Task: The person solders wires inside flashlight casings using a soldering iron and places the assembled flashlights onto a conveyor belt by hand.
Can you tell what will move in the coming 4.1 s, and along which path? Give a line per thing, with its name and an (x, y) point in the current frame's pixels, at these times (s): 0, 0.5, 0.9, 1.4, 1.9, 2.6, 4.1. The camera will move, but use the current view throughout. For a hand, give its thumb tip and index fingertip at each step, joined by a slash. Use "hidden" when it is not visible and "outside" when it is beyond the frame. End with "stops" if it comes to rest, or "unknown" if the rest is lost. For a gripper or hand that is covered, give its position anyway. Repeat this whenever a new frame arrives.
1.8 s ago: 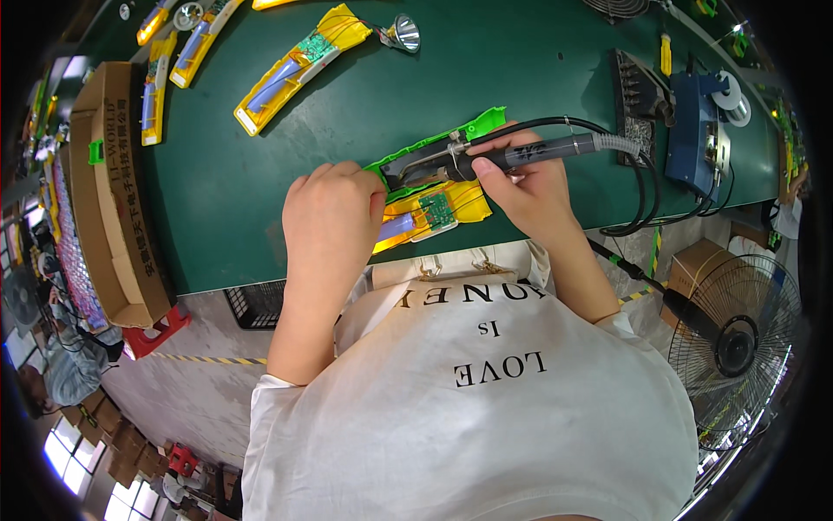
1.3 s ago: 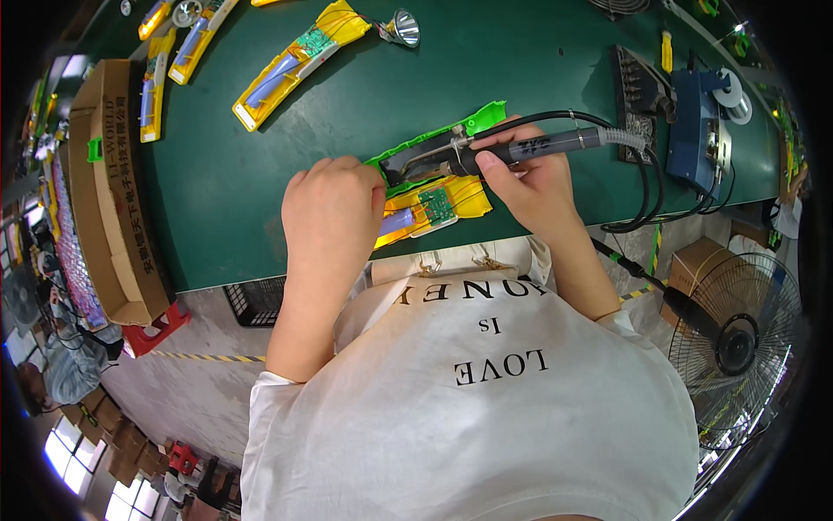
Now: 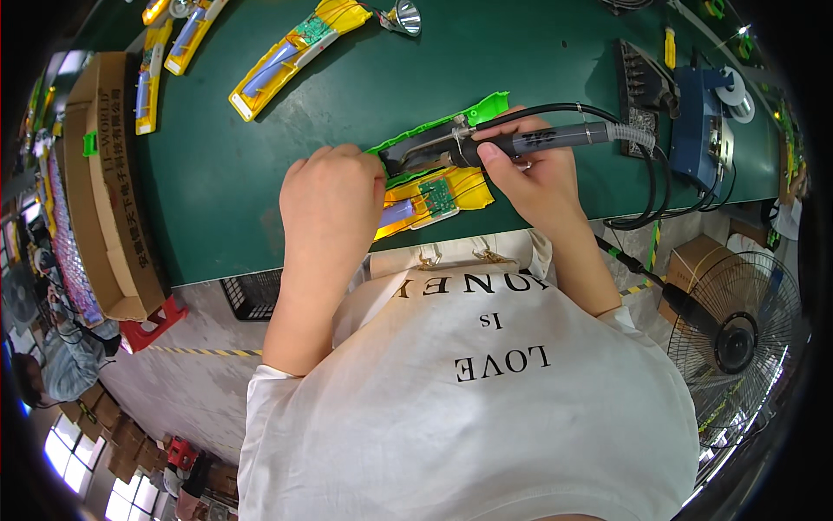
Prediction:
soldering iron with solder feed tube: (501, 145) (521, 136) (547, 126) (553, 117) (549, 112) (579, 123) (534, 145)
left hand: (369, 180)/(369, 180) (370, 179)/(371, 178) (369, 179)/(370, 176) (365, 184)/(364, 179) (403, 170)/(398, 160) (432, 175)/(432, 167) (413, 162)/(410, 155)
right hand: (476, 150)/(480, 139) (509, 134)/(506, 124) (543, 116)/(536, 107) (553, 107)/(540, 105) (553, 101)/(538, 100) (576, 116)/(570, 105) (505, 145)/(518, 128)

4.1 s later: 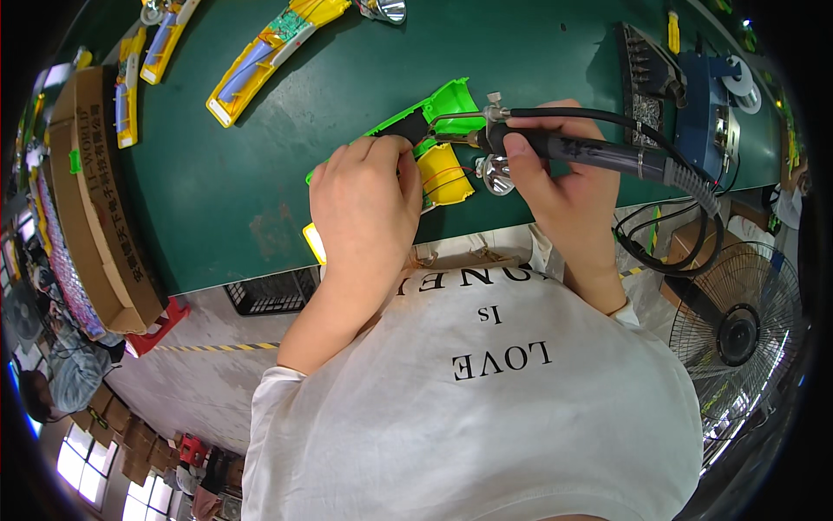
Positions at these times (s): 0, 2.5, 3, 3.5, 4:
soldering iron with solder feed tube: (534, 142) (573, 135) (676, 105) stops
right hand: (501, 142)/(516, 123) (554, 126)/(571, 108) (678, 103)/(686, 94) unknown

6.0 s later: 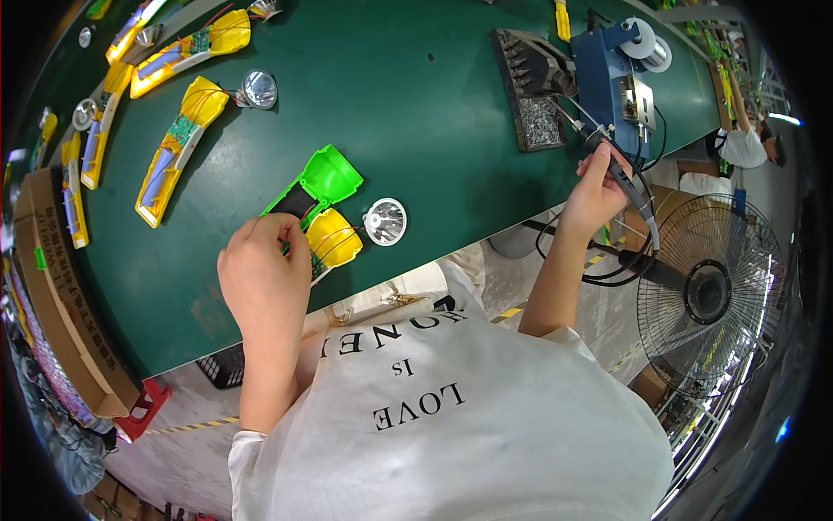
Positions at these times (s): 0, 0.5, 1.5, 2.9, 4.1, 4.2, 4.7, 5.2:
soldering iron with solder feed tube: (604, 152) (609, 161) (413, 206) (397, 201) (458, 159) (474, 150) (496, 135) (489, 140)
green flashlight casing half with solar panel: (294, 204) (295, 204) (300, 207) (300, 205) (301, 205) (301, 204) (301, 209) (300, 230)
left hand: (291, 229)/(288, 229) (292, 229)/(290, 230) (295, 234)/(295, 230) (295, 234)/(293, 229) (297, 233)/(296, 233) (297, 233)/(296, 233) (279, 229)/(273, 221) (269, 263)/(261, 246)
right hand: (603, 145)/(603, 142) (605, 154)/(609, 151) (392, 212)/(396, 194) (374, 205)/(384, 191) (443, 159)/(447, 142) (460, 145)/(461, 134) (500, 125)/(486, 122) (489, 131)/(480, 126)

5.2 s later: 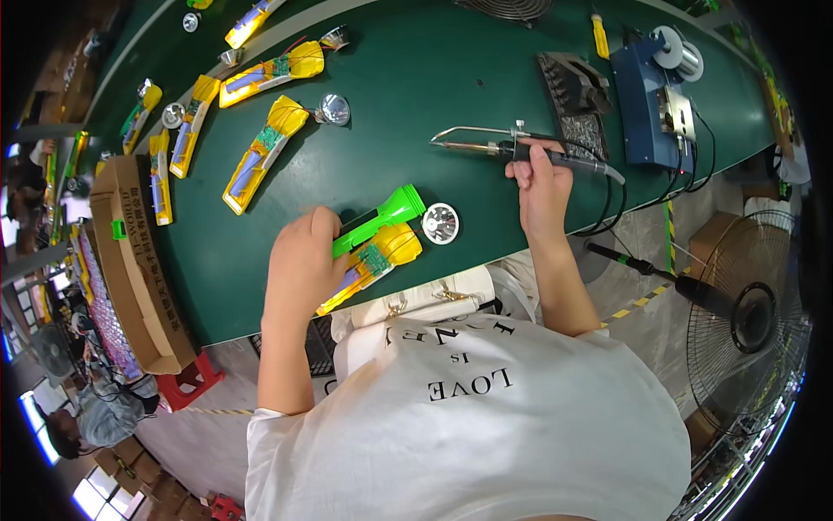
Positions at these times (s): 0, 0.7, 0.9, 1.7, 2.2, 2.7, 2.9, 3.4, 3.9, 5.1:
soldering iron with solder feed tube: (531, 154) (534, 177) (543, 198) (537, 219) (543, 209) (557, 194) (556, 200) (559, 189) (557, 177) (557, 172)
green flashlight casing half with solar panel: (364, 225) (363, 261) (336, 193) outside stops
yellow flashlight casing half with battery and reflector: (364, 267) (384, 233) (368, 168) outside stops
yellow flashlight casing half with battery and reflector: hidden outside outside outside outside (378, 201) (370, 201) stops
yellow flashlight casing half with battery and reflector: (254, 20) (254, 20) (254, 20) (254, 20) (254, 20) (254, 20) (254, 20) outside (284, 201) (222, 261)
left hand: (336, 252)/(330, 235) (358, 281)/(334, 246) (330, 227)/(306, 183) outside outside (375, 227)/(365, 175) (334, 64)/(316, 18) (279, 18)/outside (300, 224)/(281, 189) (131, 253)/(124, 240)
right hand: (530, 145)/(522, 141) (528, 170)/(526, 167) (529, 197)/(535, 189) (515, 221)/(527, 208) (535, 211)/(539, 201) (564, 191)/(556, 187) (563, 198)/(556, 191) (569, 192)/(559, 183) (569, 175)/(561, 165) (568, 170)/(556, 160)

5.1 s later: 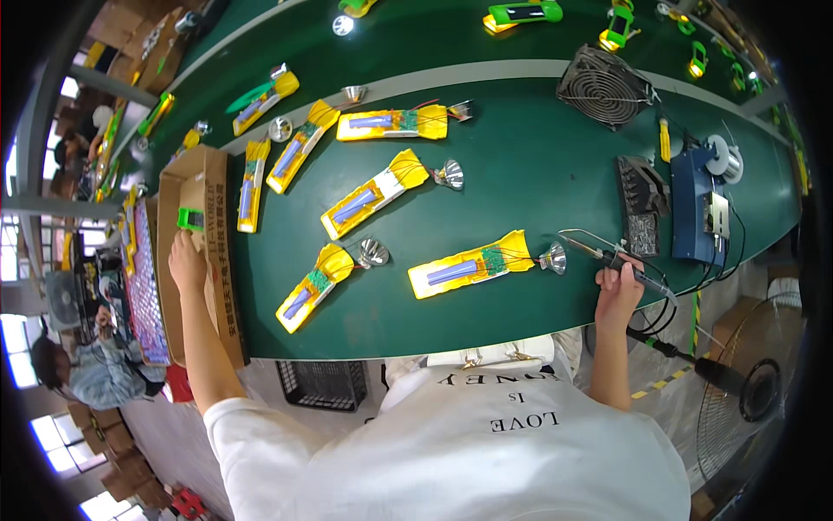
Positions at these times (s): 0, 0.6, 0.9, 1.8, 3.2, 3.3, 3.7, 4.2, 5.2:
soldering iron with solder feed tube: (620, 264) (620, 268) (624, 266) (626, 264) (635, 263) (640, 261) (611, 227) (522, 212) (512, 215)
yellow flashlight casing half with battery and reflector: (471, 266) (471, 266) (471, 266) (502, 253) (481, 265) (481, 263) (464, 280) (452, 283) (452, 283)
green flashlight casing half with solar panel: (191, 220) (175, 206) (444, 231) (467, 220) (464, 232) (464, 232) (460, 232) stops
left hand: (192, 245)/(189, 231) (185, 229)/(182, 226) (435, 263)/(436, 255) (495, 261)/(493, 250) (528, 282)/(533, 275) (524, 288)/(526, 281) (442, 282)/(439, 273) (413, 258)/(412, 255) (410, 249)/(411, 251)
right hand: (628, 263)/(620, 254) (626, 266)/(620, 257) (635, 267)/(627, 256) (634, 268)/(627, 257) (653, 268)/(642, 255) (656, 268)/(646, 253) (617, 221)/(605, 212) (512, 213)/(509, 206) (498, 216)/(497, 209)

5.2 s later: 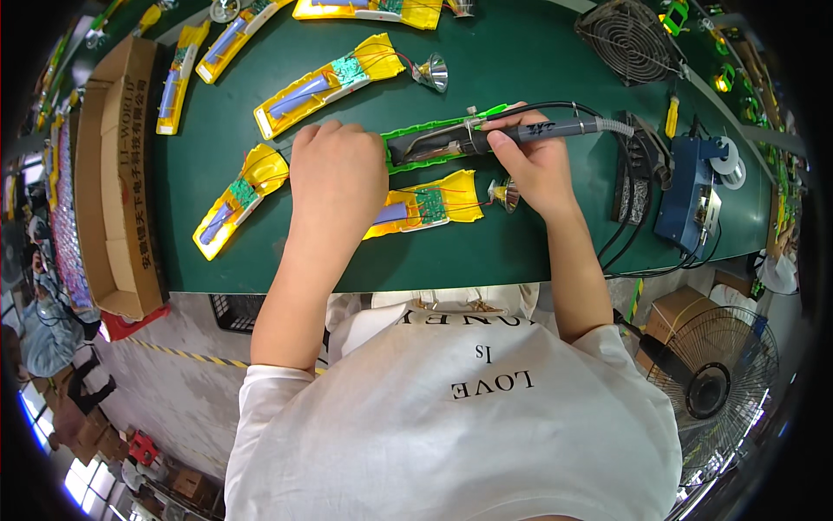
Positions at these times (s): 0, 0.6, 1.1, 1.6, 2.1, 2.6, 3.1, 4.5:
soldering iron with solder feed tube: (505, 135) (503, 136) (499, 137) (501, 138) (681, 123) (676, 121) (578, 119) (511, 131)
right hand: (488, 133)/(486, 125) (487, 133)/(485, 123) (487, 136)/(485, 127) (487, 137)/(486, 124) (691, 130)/(679, 122) (686, 125)/(675, 116) (577, 108)/(569, 104) (498, 127)/(498, 122)

